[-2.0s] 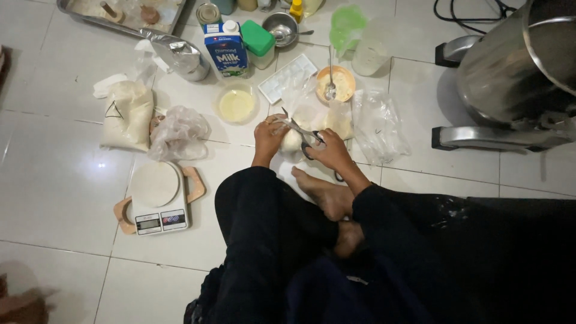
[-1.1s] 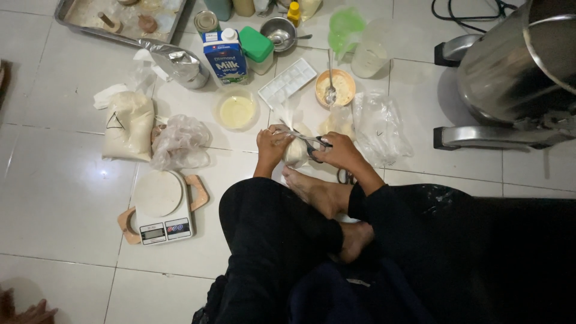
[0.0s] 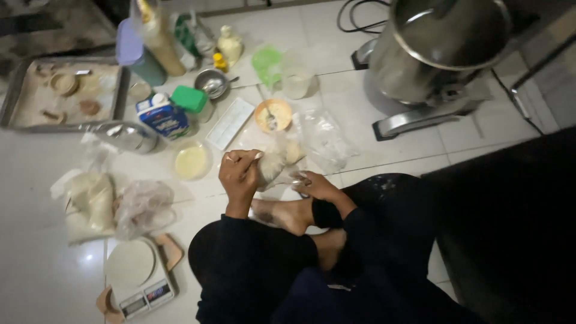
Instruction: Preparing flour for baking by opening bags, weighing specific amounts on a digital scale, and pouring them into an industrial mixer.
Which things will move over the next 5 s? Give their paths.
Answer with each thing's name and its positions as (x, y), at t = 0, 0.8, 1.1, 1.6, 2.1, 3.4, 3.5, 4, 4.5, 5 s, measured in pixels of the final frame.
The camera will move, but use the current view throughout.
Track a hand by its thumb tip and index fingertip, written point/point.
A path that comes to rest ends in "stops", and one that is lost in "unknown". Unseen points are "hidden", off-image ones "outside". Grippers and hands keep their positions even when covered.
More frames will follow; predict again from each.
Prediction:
black-handled scissors: (295, 183) (315, 171) (325, 165) (325, 165) (325, 165) hidden hidden hidden hidden hidden
clear flour bag marked CK: (271, 165) (480, 95) (512, 65) (520, 25) (508, 20) (480, 22) (478, 23) (485, 19) (476, 22) (478, 28)
left hand: (257, 155)/(261, 156) (492, 76)/(495, 27) (503, 60)/(467, 46) (470, 26)/(492, 37) (481, 50)/(468, 67) outside outside outside outside (441, 19)/(446, 23)
right hand: (292, 189)/(295, 174) (461, 144)/(449, 113) (488, 112)/(478, 101) (512, 25)/(553, 20) (496, 25)/(525, 15) (496, 26)/(498, 25) (500, 27)/(502, 15) (515, 15)/(524, 7) (508, 18)/(504, 14) (473, 45)/(490, 26)

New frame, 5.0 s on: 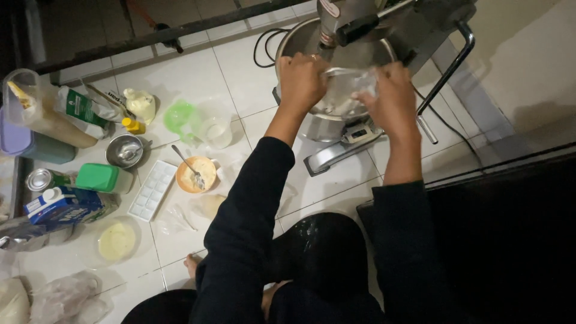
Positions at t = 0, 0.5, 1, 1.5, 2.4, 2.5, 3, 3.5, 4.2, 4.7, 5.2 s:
clear flour bag marked CK: (347, 89) (333, 94) (338, 88) (351, 95) (334, 78) (339, 73) (345, 76) (335, 76) (337, 75) (337, 75) (345, 79)
left hand: (321, 73)/(327, 75) (315, 69)/(306, 45) (311, 99)/(299, 73) (336, 116)/(331, 74) (315, 66)/(317, 64) (312, 59)/(316, 56) (314, 61)/(318, 63) (306, 63)/(305, 54) (311, 64)/(313, 64) (312, 65)/(318, 66) (323, 75)/(327, 73)
right hand: (356, 96)/(368, 75) (363, 83)/(363, 77) (383, 66)/(377, 66) (377, 74)/(369, 66) (357, 82)/(363, 82) (361, 72)/(368, 74) (384, 66)/(380, 55) (370, 78)/(364, 68) (371, 66)/(374, 61) (365, 74)/(365, 73) (371, 69)/(373, 59)

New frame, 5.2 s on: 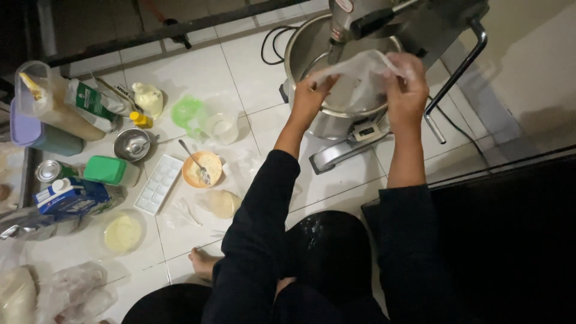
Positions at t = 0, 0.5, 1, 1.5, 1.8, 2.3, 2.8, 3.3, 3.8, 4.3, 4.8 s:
clear flour bag marked CK: (358, 78) (350, 84) (352, 87) (350, 89) (352, 98) (354, 110) (315, 162) (294, 179) (263, 183) stops
left hand: (336, 74)/(339, 72) (322, 78)/(324, 76) (328, 79)/(332, 71) (328, 79)/(325, 69) (322, 86)/(327, 72) (329, 100)/(332, 86) (299, 159)/(298, 148) (284, 185)/(285, 178) (227, 211)/(216, 198) (210, 210)/(212, 205) (204, 201)/(205, 196)
right hand: (386, 69)/(389, 59) (377, 86)/(381, 76) (386, 70)/(381, 73) (377, 81)/(372, 82) (388, 83)/(384, 82) (392, 90)/(387, 88) (327, 207)/(317, 190) (293, 203)/(296, 195) (257, 217)/(262, 192) (220, 212)/(223, 190) (252, 218)/(254, 214)

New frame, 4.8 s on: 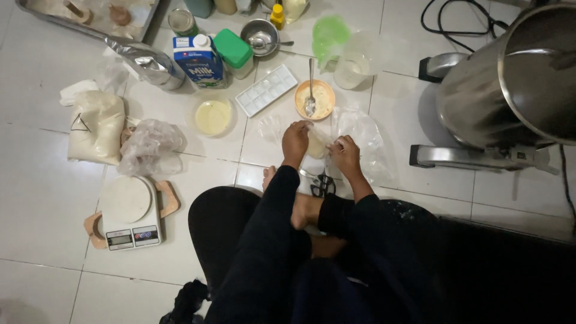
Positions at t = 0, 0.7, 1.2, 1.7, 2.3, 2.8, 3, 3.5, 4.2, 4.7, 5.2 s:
small clear bag of yellowish powder: (317, 142) (317, 144) (319, 148) (316, 145) (317, 148) (317, 149) (317, 148) (316, 145) (318, 141) (292, 176) (248, 148)
white digital kitchen scale: (130, 212) (130, 212) (130, 212) (130, 212) (158, 202) (162, 200) (175, 200) (218, 181) (233, 172) stops
wooden board with handles: (131, 215) (131, 215) (131, 215) (131, 215) (161, 202) (165, 201) (178, 199) (220, 180) (236, 169) stops
left hand: (306, 127)/(310, 123) (308, 125)/(312, 124) (304, 131)/(304, 121) (266, 154)/(268, 148) (114, 205)/(108, 202) (138, 220)/(125, 209) (154, 218)/(141, 207) (196, 202)/(182, 193) (207, 185)/(189, 176) (287, 201)/(279, 159) (201, 158)/(199, 147)
right hand: (325, 166)/(328, 163) (332, 140)/(336, 144) (331, 145)/(336, 148) (330, 149)/(334, 146) (331, 160)/(331, 159) (336, 163)/(334, 161) (335, 159)/(333, 157) (323, 149)/(332, 146) (335, 140)/(331, 139) (296, 168)/(292, 168) (256, 145)/(251, 142)

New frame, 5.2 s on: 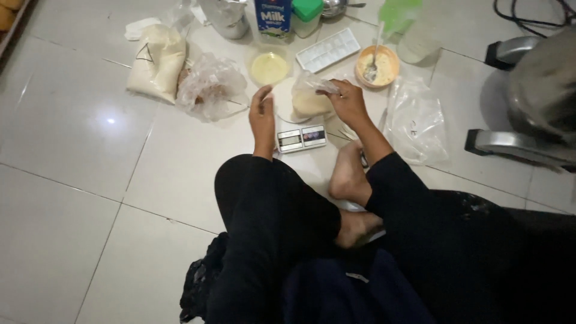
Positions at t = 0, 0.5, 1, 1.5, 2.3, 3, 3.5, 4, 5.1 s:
small clear bag of yellowish powder: (312, 97) (299, 101) stops
left hand: (268, 97)/(268, 85) (246, 100)/(241, 91) (240, 103)/(235, 97) (239, 110)/(238, 102) (256, 115)/(258, 108) (258, 115)/(260, 107) (258, 113)/(262, 104) (259, 107)/(263, 99) (260, 103)/(263, 95)
right hand: (325, 91)/(321, 87) (302, 111)/(308, 81) (305, 113)/(316, 76) (308, 108)/(319, 65) (325, 117)/(316, 86) (348, 116)/(343, 106) (342, 137)/(349, 140) (351, 149)/(356, 149) (375, 155)/(378, 154)

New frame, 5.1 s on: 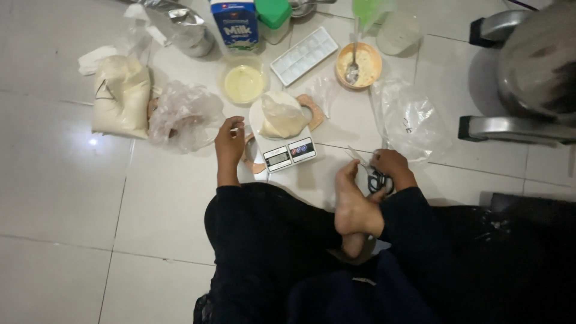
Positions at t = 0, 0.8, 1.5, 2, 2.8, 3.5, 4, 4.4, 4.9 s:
crumpled translucent bag with eggs: (184, 115) (184, 115) (184, 115) (184, 115) (184, 115) (199, 114) (202, 109) (205, 116) (210, 124)
left hand: (240, 129)/(242, 118) (238, 131)/(240, 121) (245, 137)/(246, 127) (243, 120)/(246, 108) (242, 117)/(238, 103) (183, 138)/(182, 135) (174, 137)/(180, 140) (192, 154)/(175, 141) (200, 153)/(186, 142)
right hand: (370, 159)/(373, 156) (368, 152)/(369, 152) (358, 115)/(354, 115) (314, 32)/(314, 30) (321, 17)/(326, 7) (329, 127)/(319, 108) (261, 167)/(261, 158) (219, 146)/(207, 136) (243, 142)/(237, 133)

